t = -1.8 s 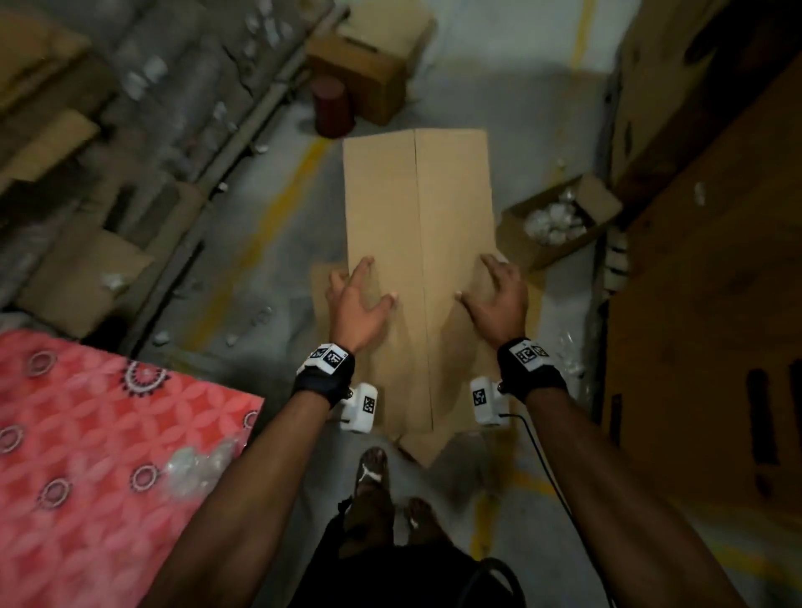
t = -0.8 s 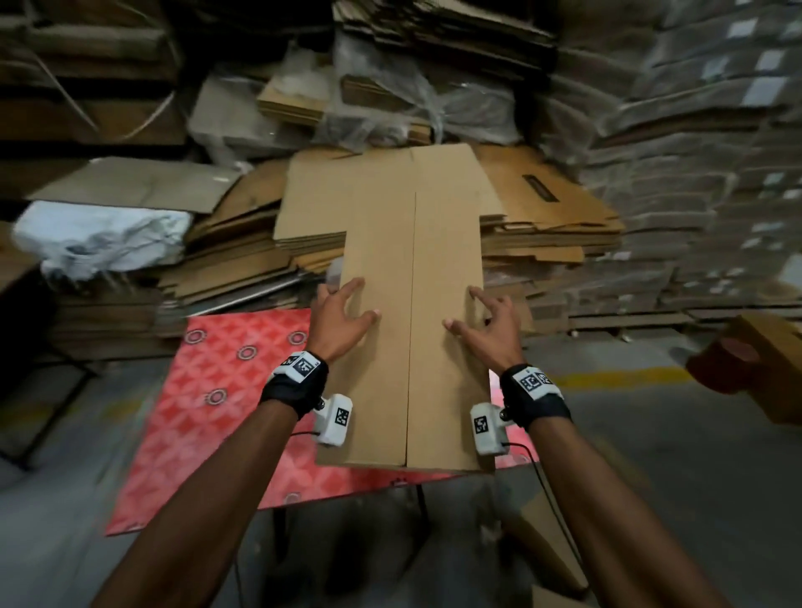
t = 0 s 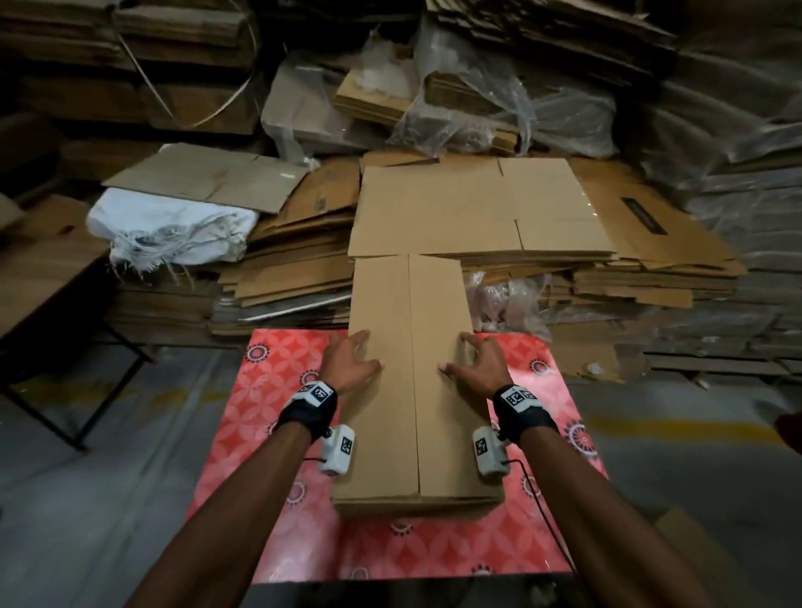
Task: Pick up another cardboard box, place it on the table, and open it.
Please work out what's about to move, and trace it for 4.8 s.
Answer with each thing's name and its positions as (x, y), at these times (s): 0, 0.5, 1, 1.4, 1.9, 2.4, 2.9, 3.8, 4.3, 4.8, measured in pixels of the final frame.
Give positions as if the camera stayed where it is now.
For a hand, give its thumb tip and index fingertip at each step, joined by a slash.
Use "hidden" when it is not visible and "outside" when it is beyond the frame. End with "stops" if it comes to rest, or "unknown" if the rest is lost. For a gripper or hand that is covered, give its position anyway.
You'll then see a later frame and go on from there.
long brown cardboard box: (415, 376) (414, 378) (413, 383) (418, 387) (419, 391) (416, 394) (416, 392) (384, 399) (391, 388) (420, 388)
left hand: (383, 366)/(365, 335) (383, 371)/(365, 342) (386, 424)/(372, 384) (413, 493)/(376, 454) (403, 487)/(371, 436) (423, 478)/(412, 424) (410, 485)/(412, 434) (334, 475)/(318, 460) (393, 471)/(381, 431) (394, 478)/(402, 426)
right hand: (436, 366)/(461, 336) (436, 378)/(461, 347) (444, 433)/(457, 397) (432, 488)/(458, 437) (423, 489)/(445, 428) (425, 489)/(443, 431) (426, 487)/(439, 431) (425, 489)/(426, 441) (422, 478)/(423, 448) (537, 470)/(541, 448)

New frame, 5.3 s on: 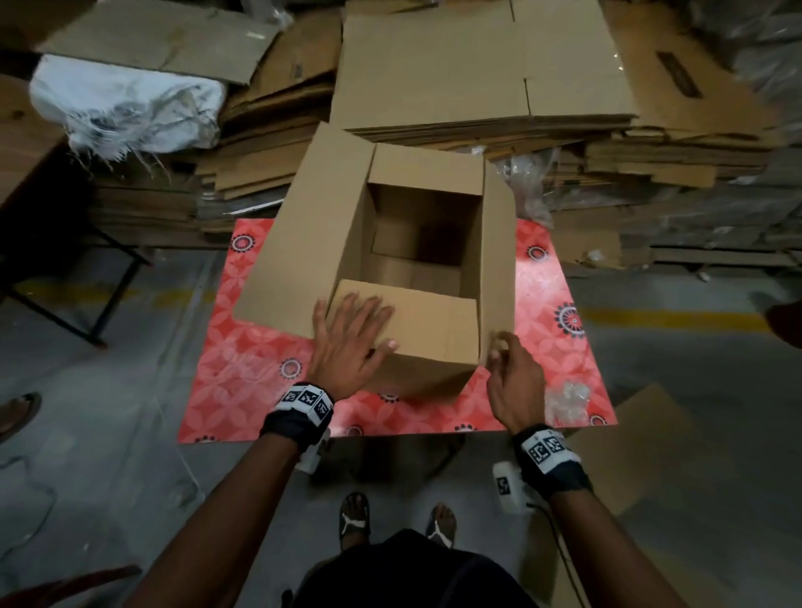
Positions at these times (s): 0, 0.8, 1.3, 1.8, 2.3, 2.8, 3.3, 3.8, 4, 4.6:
long brown cardboard box: (411, 261) (428, 276) (434, 259) (434, 249) (406, 241) (406, 249) (403, 241) (426, 234) (430, 234) (436, 234)
left hand: (393, 341)/(389, 308) (304, 328)/(310, 289) (349, 307)/(374, 274) (335, 249)/(325, 252) (318, 311)/(286, 297) (283, 295)/(264, 261) (423, 300)/(424, 279) (455, 288)/(454, 263) (459, 287)/(456, 262) (464, 337)/(452, 272)
right hand: (499, 355)/(496, 332) (396, 375)/(421, 336) (404, 326)/(408, 312) (389, 312)/(402, 298) (368, 295)/(377, 287) (345, 286)/(350, 276) (453, 270)/(465, 278) (552, 272)/(578, 270) (531, 288)/(564, 278) (468, 348)/(485, 292)

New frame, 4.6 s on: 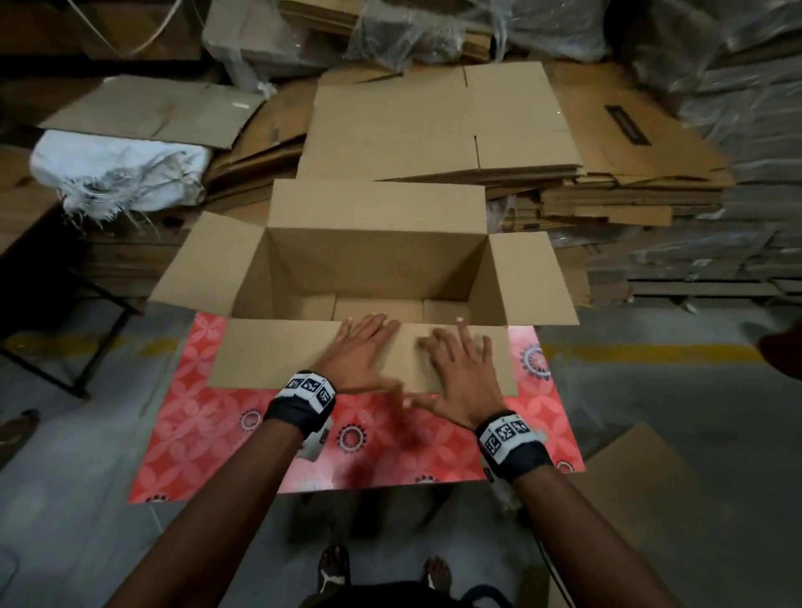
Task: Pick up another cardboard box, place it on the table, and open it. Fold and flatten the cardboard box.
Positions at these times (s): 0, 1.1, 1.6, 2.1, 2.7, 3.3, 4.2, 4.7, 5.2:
long brown cardboard box: (373, 286) (372, 282) (369, 284) (366, 311) (369, 324) (371, 322) (371, 279) (375, 273) (387, 290)
left hand: (401, 386)/(395, 321) (281, 325)/(220, 323) (287, 355)/(240, 322) (261, 331)/(243, 303) (266, 368)/(242, 357) (270, 396)/(248, 369) (260, 262)/(239, 231) (269, 237)/(247, 216) (289, 262)/(277, 245)
right hand: (406, 397)/(426, 339) (441, 339)/(499, 341) (450, 331)/(492, 315) (453, 309)/(478, 293) (476, 347)/(503, 350) (462, 396)/(491, 379) (456, 246)/(494, 221) (434, 233)/(453, 217) (377, 267)/(391, 259)

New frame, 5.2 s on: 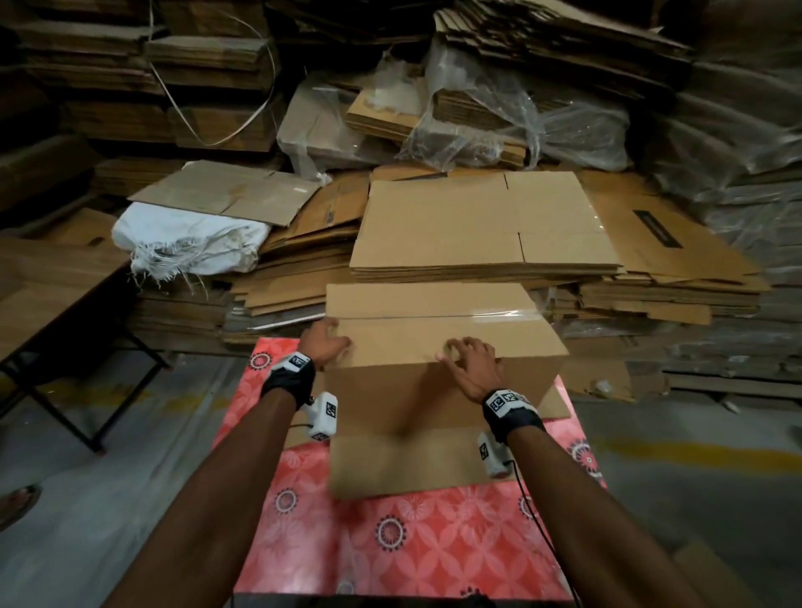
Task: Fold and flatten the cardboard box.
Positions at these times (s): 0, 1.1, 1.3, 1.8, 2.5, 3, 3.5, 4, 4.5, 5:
long brown cardboard box: (439, 374) (482, 394) stops
strip of clear packing tape: (439, 316) (473, 355) stops
left hand: (350, 341)/(339, 323) (386, 420)/(381, 404) (374, 437)/(380, 425) (368, 434)/(371, 430) (369, 438)/(375, 429) (380, 445)/(381, 428) (381, 434)/(381, 431) (381, 443)/(379, 436) (379, 433)/(377, 428) (358, 420)/(359, 424)
right hand: (437, 354)/(447, 345) (386, 407)/(393, 377) (393, 442)/(397, 383) (393, 445)/(392, 380) (391, 441)/(392, 379) stops

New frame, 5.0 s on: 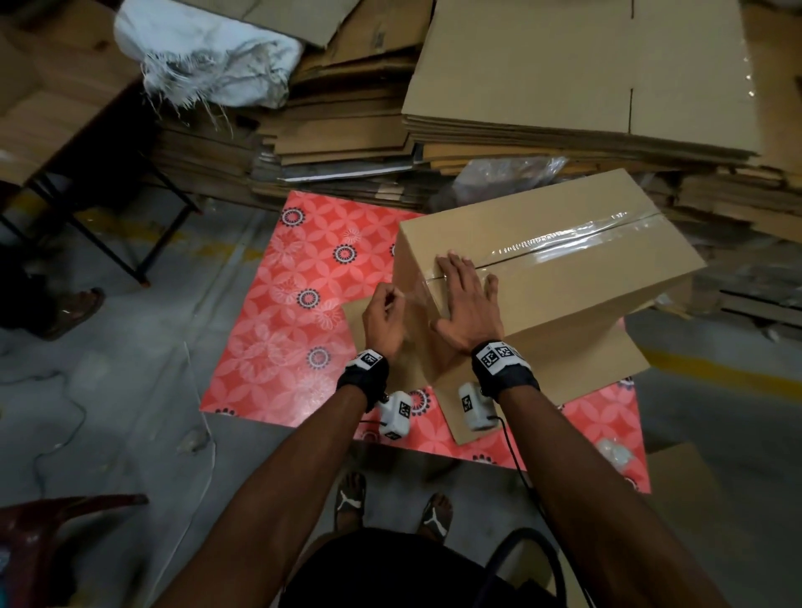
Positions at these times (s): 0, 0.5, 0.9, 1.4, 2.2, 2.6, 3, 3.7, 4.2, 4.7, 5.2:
long brown cardboard box: (534, 283) (534, 283) (534, 283) (527, 294) (509, 311) (503, 312) (499, 313) (498, 313) (497, 317) (452, 307) (461, 312)
strip of clear packing tape: (546, 247) (550, 250) (549, 252) (565, 252) (549, 265) (561, 272) (567, 265) (573, 265) (571, 270) (564, 272) (577, 281)
left hand: (401, 297)/(401, 302) (404, 273)/(408, 273) (424, 284)/(426, 265) (458, 326)/(427, 264) (392, 305)/(389, 247) (449, 313)/(434, 256) (449, 319)/(431, 265) (450, 319)/(440, 267) (458, 335)/(468, 267) (464, 296)/(449, 256) (482, 294)/(475, 261)
right hand: (435, 320)/(444, 258) (435, 286)/(430, 276) (461, 289)/(447, 268) (470, 278)/(470, 267) (458, 270)/(457, 262) (491, 245)/(490, 253) (501, 266)/(497, 261) (502, 268)/(508, 267) (497, 271)/(515, 242) (508, 244)/(500, 249) (532, 273)/(518, 262)

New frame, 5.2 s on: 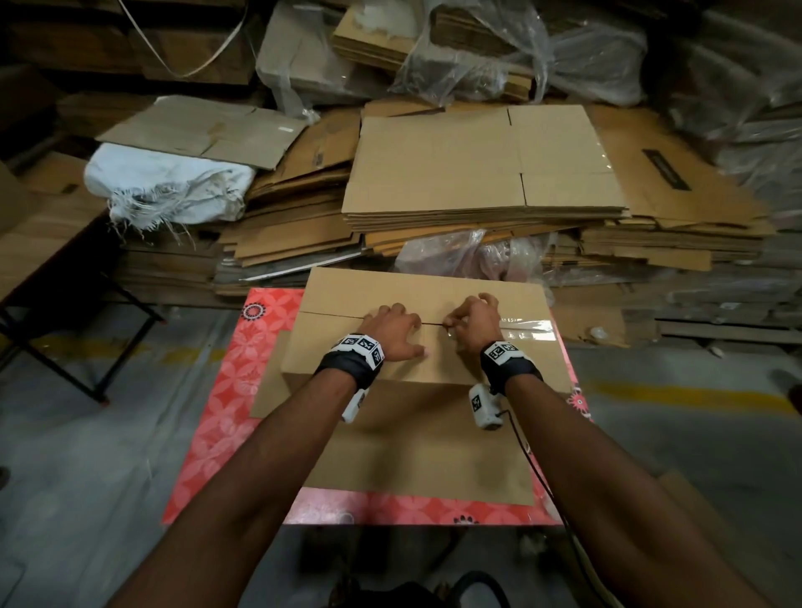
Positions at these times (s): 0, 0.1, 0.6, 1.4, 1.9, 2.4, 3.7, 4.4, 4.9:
long brown cardboard box: (420, 374) (420, 374) (417, 373) (413, 377) (383, 355) (378, 353) (369, 351) stops
strip of clear packing tape: (505, 327) (508, 328) (505, 326) (525, 328) (539, 318) (522, 344) (570, 425) (576, 496) (566, 480)
left hand: (426, 351)/(416, 324) (423, 354)/(415, 325) (451, 388)/(435, 335) (498, 395)/(499, 327) (440, 384)/(447, 324) (509, 392)/(502, 328) (517, 398)/(504, 348) stops
right hand: (467, 326)/(453, 319) (462, 325)/(454, 303) (475, 319)/(490, 319) (530, 339)/(525, 316) (528, 320)/(534, 313) (533, 351)/(529, 330) (564, 424)/(571, 430) (600, 465)/(615, 462) (575, 481)/(583, 464)

